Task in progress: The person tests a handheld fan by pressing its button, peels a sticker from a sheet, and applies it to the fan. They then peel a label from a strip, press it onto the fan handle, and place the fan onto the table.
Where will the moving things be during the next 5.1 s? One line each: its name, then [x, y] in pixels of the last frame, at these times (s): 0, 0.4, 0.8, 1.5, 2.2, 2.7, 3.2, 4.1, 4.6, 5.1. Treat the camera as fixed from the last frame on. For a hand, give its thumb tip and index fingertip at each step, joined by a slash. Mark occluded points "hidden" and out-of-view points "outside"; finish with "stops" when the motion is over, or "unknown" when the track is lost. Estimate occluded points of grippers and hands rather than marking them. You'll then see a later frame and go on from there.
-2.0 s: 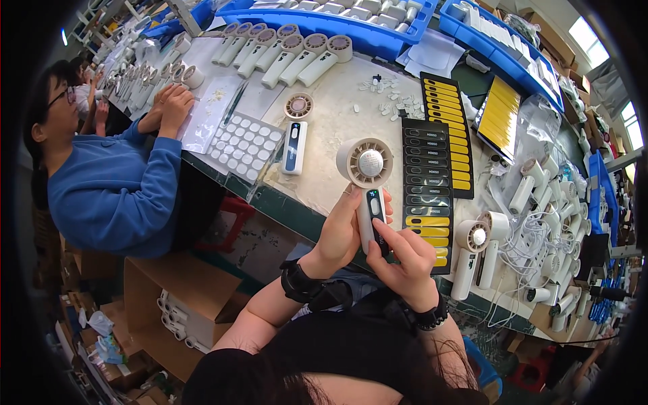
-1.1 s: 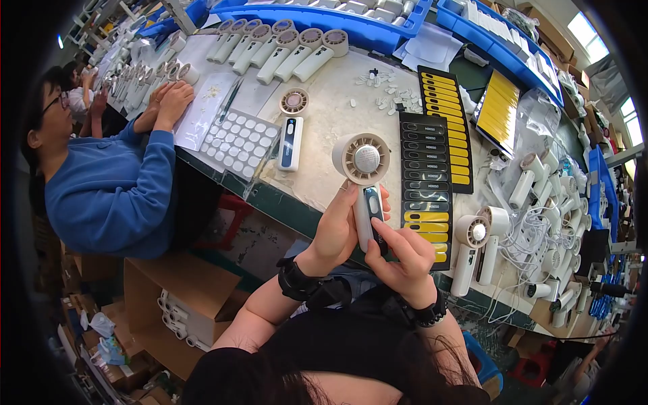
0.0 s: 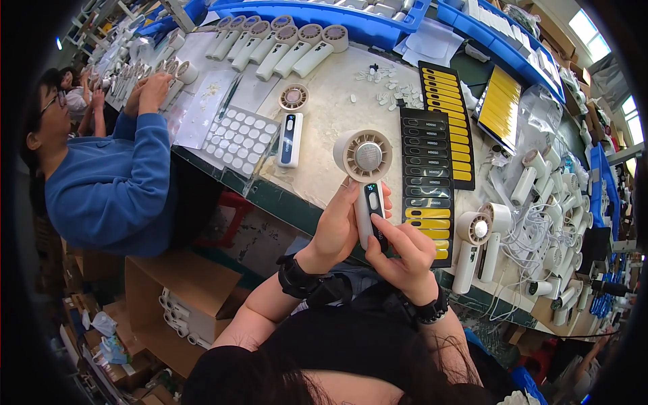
white handheld fan: [369, 187] [369, 190] [365, 190] [349, 178] [352, 182] [355, 182] [355, 183] [354, 184] [357, 183] [363, 183]
left hand: [349, 179]/[380, 173] [355, 184]/[377, 178] [367, 193]/[376, 183] [355, 187]/[362, 164] [363, 199]/[367, 171] [363, 197]/[370, 177] unknown
right hand: [375, 238]/[376, 217] [374, 238]/[374, 217] [371, 238]/[373, 218] [366, 244]/[366, 224] [362, 248]/[365, 232] [359, 249]/[363, 233] unknown

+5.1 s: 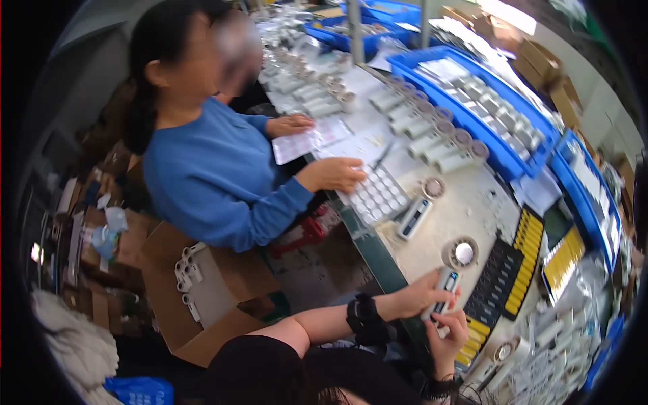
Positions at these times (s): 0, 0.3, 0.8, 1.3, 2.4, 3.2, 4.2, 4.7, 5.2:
white handheld fan: [451, 278] [450, 279] [446, 271] [446, 234] [440, 229] stops
white handheld fan: [488, 369] [488, 369] [488, 369] [488, 369] [495, 350] [436, 296] [444, 289] [445, 295] [445, 289]
small white button cap: hidden hidden hidden hidden hidden [491, 229] [447, 290] [447, 296] [447, 285]
left hand: [451, 299]/[460, 281] [453, 296]/[462, 278] [448, 283]/[456, 279] [443, 235]/[447, 239] [442, 313]/[460, 289] [430, 285]/[443, 299] [436, 285]/[445, 293] [437, 290]/[447, 296] [438, 283]/[450, 288]
right hand: [427, 323]/[435, 317] [429, 321]/[438, 315] [434, 319]/[437, 310] [427, 326]/[429, 318] [475, 365]/[514, 352] [494, 234]/[493, 231] [454, 302]/[452, 293] [449, 307]/[453, 296] [449, 305]/[453, 289]

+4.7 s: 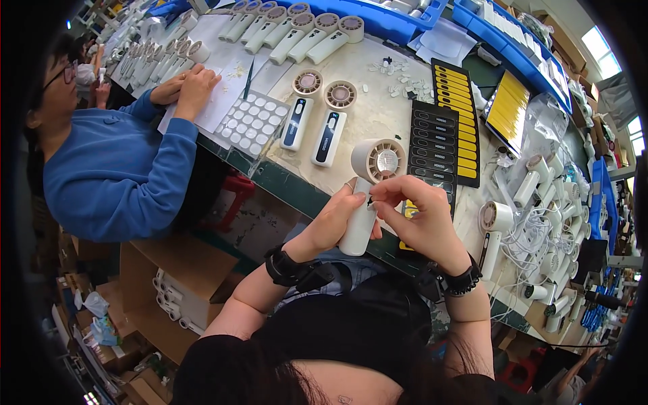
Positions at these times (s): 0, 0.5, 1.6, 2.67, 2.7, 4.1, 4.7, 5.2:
white handheld fan: [367, 194] [361, 188] [366, 189] [371, 169] [370, 167] [353, 180] [352, 179] [351, 172]
small white button cap: [370, 195] [362, 183] [365, 196] hidden hidden hidden hidden hidden
small white button cap: hidden hidden hidden hidden hidden hidden [427, 89] [406, 146]
left hand: [359, 192]/[378, 193] [356, 183]/[376, 182] [361, 196]/[379, 187] [368, 182]/[358, 153] [368, 181]/[358, 152] [357, 195]/[354, 173] [356, 192]/[357, 171] [344, 171]/[360, 167]
right hand: [381, 206]/[377, 193] [379, 204]/[370, 185] [374, 207]/[373, 189] [375, 184]/[368, 173] [376, 183]/[368, 172] [433, 97]/[436, 95] [430, 92]/[428, 92] [407, 153]/[403, 134]

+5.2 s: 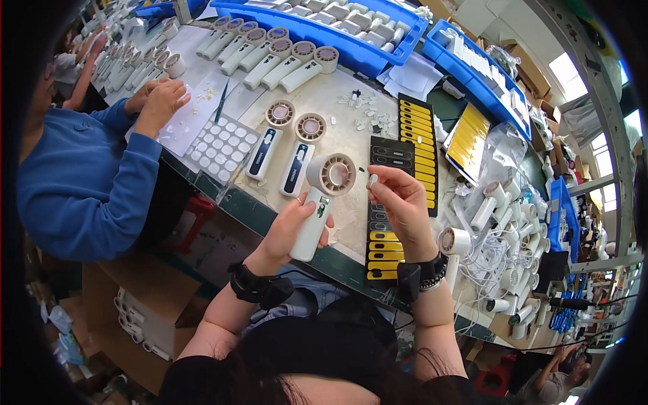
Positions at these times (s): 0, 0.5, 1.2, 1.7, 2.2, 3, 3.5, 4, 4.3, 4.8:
white handheld fan: [320, 204] [333, 205] [333, 208] [331, 211] [329, 209] [342, 220] [338, 215] [339, 217] [332, 217] [327, 208]
dark oblong label: hidden hidden hidden hidden [395, 227] [395, 227] [395, 227] [378, 230] hidden hidden
small white button cap: [373, 180] [339, 209] [335, 212] hidden hidden hidden hidden hidden hidden hidden
left hand: [313, 203]/[327, 198] [326, 203]/[344, 205] [323, 203]/[349, 206] [331, 217]/[342, 204] [333, 222]/[344, 208] [352, 233]/[352, 214] [347, 227]/[347, 211] [350, 233]/[346, 213] [342, 233]/[341, 218] [337, 222]/[335, 199]
right hand: [373, 187]/[370, 169] [346, 213]/[343, 206] [341, 218]/[340, 204] [347, 229]/[345, 209] [414, 239]/[428, 218] [407, 230]/[422, 207] [404, 232]/[409, 214] [378, 239]/[379, 224] [367, 243]/[371, 235] [368, 234]/[374, 233]

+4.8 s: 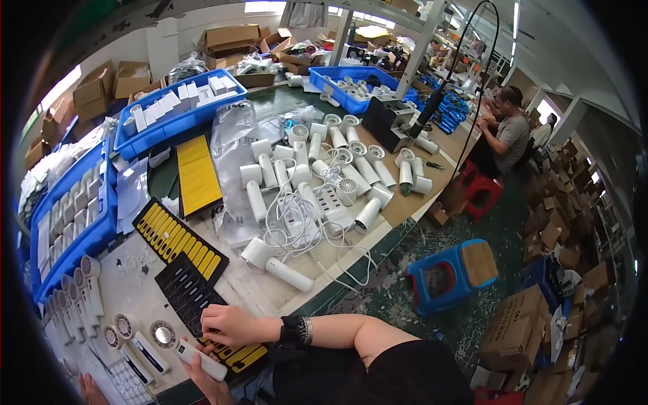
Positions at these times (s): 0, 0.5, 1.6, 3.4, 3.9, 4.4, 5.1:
white handheld fan: [185, 350] [178, 350] [172, 359] [170, 357] [171, 358] stops
dark oblong label: hidden hidden [183, 359] [164, 376] [166, 376] [167, 375] [169, 381]
left hand: [195, 351]/[183, 337] [189, 347]/[185, 334] [182, 358]/[168, 344] [165, 368]/[168, 340] [164, 366]/[168, 341] [165, 363]/[167, 343] [169, 362]/[163, 345]
right hand: [210, 336]/[212, 331] [203, 319]/[206, 316] [221, 363]/[202, 357] [205, 375]/[188, 373] [206, 375]/[188, 373] [205, 376]/[189, 373] [218, 386]/[196, 380]

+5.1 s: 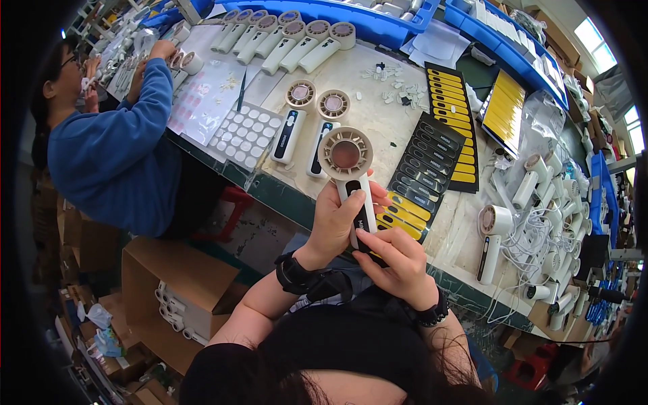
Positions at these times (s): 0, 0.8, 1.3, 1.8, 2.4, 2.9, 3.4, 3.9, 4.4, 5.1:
white handheld fan: [353, 188] [367, 189] [366, 188] [366, 189] [366, 190] [365, 191] [366, 192] [362, 189] [364, 193] [367, 193]
dark oblong label: [358, 213] [368, 216] [367, 215] [367, 215] [366, 216] [365, 217] [365, 217] [368, 212] [396, 205] [437, 192]
left hand: [358, 188]/[367, 168] [371, 206]/[384, 179] [371, 202]/[383, 179] [370, 203]/[384, 182] [371, 203]/[384, 183] [369, 203]/[383, 184] [369, 202]/[382, 184] [369, 199]/[375, 185] [366, 199]/[375, 186] [372, 207]/[381, 188]
right hand: [359, 255]/[361, 233] [361, 259]/[365, 248] unknown

